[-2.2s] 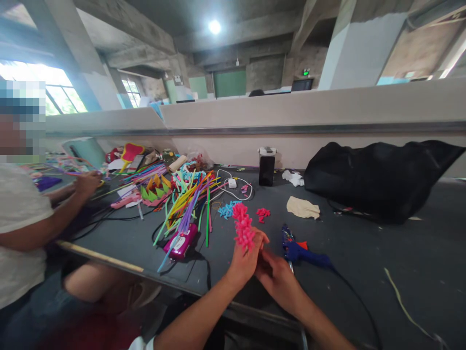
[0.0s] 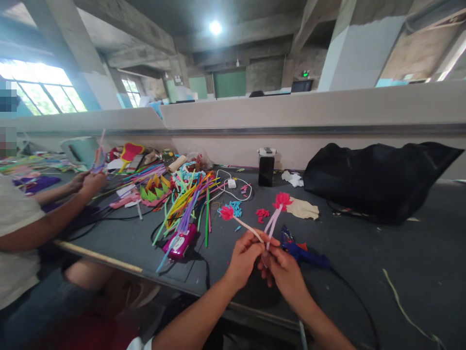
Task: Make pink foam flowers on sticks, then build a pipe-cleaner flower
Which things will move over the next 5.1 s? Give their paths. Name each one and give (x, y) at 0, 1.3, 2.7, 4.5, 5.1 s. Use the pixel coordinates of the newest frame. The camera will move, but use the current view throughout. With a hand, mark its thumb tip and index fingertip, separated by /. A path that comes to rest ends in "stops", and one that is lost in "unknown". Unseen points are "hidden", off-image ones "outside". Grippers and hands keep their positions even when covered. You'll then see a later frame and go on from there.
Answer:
bunch of pink foam flowers on sticks: (262, 226) (261, 219) (266, 229) (348, 240) (348, 240)
left hand: (266, 244)/(267, 241) (267, 238)/(262, 234) (269, 240)/(272, 245) (248, 227)/(248, 229) (270, 261)/(266, 257)
right hand: (261, 249)/(257, 255) (260, 251)/(257, 258) (259, 254)/(254, 260) (364, 253)/(364, 250) (210, 325)/(205, 293)

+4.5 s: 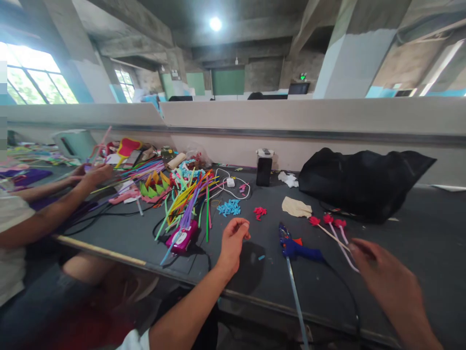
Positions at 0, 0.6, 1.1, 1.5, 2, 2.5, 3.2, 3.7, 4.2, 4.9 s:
left hand: (249, 224)/(249, 225) (269, 254)/(265, 250) (250, 231)/(251, 231) (190, 201)/(192, 201) (212, 202)/(207, 197) unknown
right hand: (350, 247)/(351, 245) (215, 310)/(210, 282) (259, 266)/(255, 247) (271, 251)/(266, 250) (245, 263)/(241, 267) (239, 287)/(239, 292) (240, 289)/(238, 297) (241, 289)/(238, 298) (243, 287)/(239, 296) (308, 237)/(302, 238)

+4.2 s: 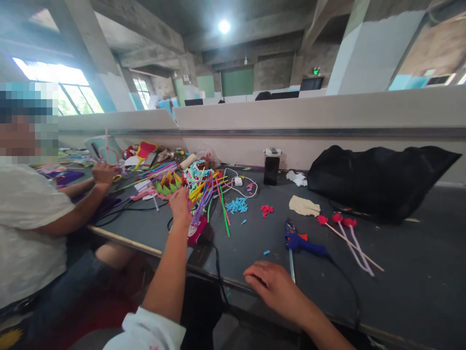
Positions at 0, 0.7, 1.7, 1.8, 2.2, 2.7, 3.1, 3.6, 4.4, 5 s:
purple pipe cleaner: hidden (300, 241) (289, 241) (288, 238) (274, 229) (278, 225) (277, 232) (282, 234) (283, 240) (276, 233)
left hand: (188, 188)/(191, 192) (287, 264)/(280, 268) (293, 242)/(289, 245) (291, 239)/(287, 243) (276, 231)/(274, 235) (275, 228)/(279, 227) (278, 232)/(280, 229) (281, 237)/(286, 237) (284, 242)/(285, 244) (273, 233)/(273, 234)
right hand: (247, 275)/(244, 284) (309, 231)/(304, 233) (295, 205)/(288, 207) (297, 198)/(291, 200) (312, 208)/(314, 197) (288, 235)/(282, 233) (280, 244)/(275, 247) (285, 240)/(280, 241) stops

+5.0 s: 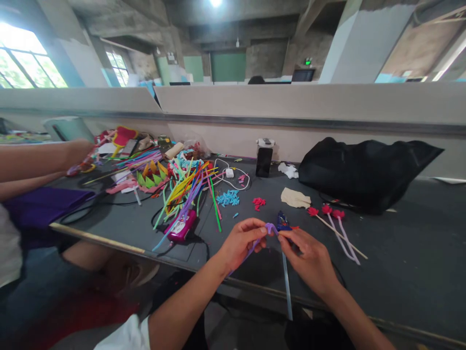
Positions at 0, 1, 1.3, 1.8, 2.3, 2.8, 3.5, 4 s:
purple pipe cleaner: (271, 228) (272, 235) (273, 238) (273, 242) (274, 243) (273, 243) (274, 248) (274, 243)
left hand: (268, 230)/(267, 230) (274, 233)/(277, 238) (275, 235)/(276, 246) (276, 241)/(277, 246) (276, 240)/(275, 249) (276, 235)/(273, 252) (279, 239)/(271, 255) (279, 247)/(275, 255)
right hand: (283, 238)/(277, 237) (275, 242)/(268, 230) (279, 240)/(270, 236) (277, 240)/(269, 240) (279, 240)/(270, 240) (278, 242)/(271, 239) (273, 248)/(275, 255) (279, 243)/(278, 247)

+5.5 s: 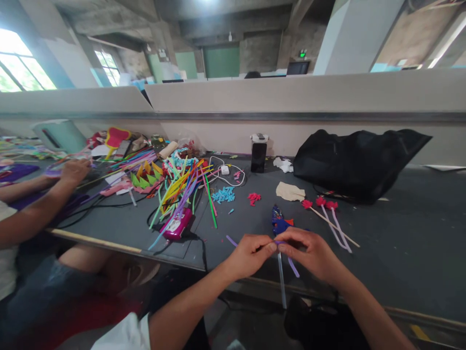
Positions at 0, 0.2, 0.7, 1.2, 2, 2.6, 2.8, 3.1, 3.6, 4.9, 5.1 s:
purple pipe cleaner: (277, 243) (275, 243) (275, 246) (275, 250) (268, 244) (271, 244) (273, 244) (273, 245) (271, 240) (267, 236) (267, 238)
left hand: (278, 245)/(265, 259) (275, 239)/(276, 255) (276, 248)/(273, 254) (271, 255)/(270, 263) (269, 244)/(268, 248) (270, 247)/(268, 250) (273, 247)/(271, 253) (273, 246)/(270, 250) (274, 247)/(271, 251) (266, 237)/(267, 243) (267, 240)/(267, 245)
right hand: (278, 244)/(276, 247) (280, 244)/(276, 248) (278, 246)/(275, 252) (277, 253)/(281, 257) (272, 242)/(270, 248) (278, 242)/(273, 243) (279, 242)/(274, 243) (280, 245)/(273, 244) (273, 238)/(270, 242) stops

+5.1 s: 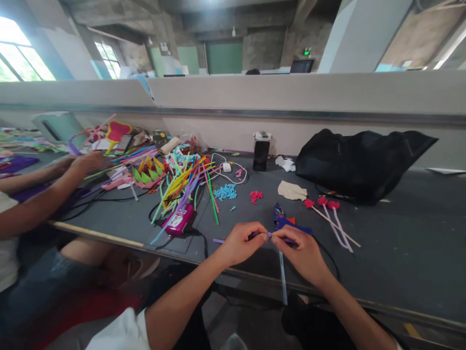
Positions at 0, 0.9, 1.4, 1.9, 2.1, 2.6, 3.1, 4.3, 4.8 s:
left hand: (269, 237)/(270, 242) (267, 233)/(267, 240) (268, 244)/(269, 249) (272, 244)/(270, 249) (271, 241)/(269, 247) (265, 238)/(266, 244) (265, 246)/(268, 251) (267, 234)/(269, 239) (269, 246)/(272, 253)

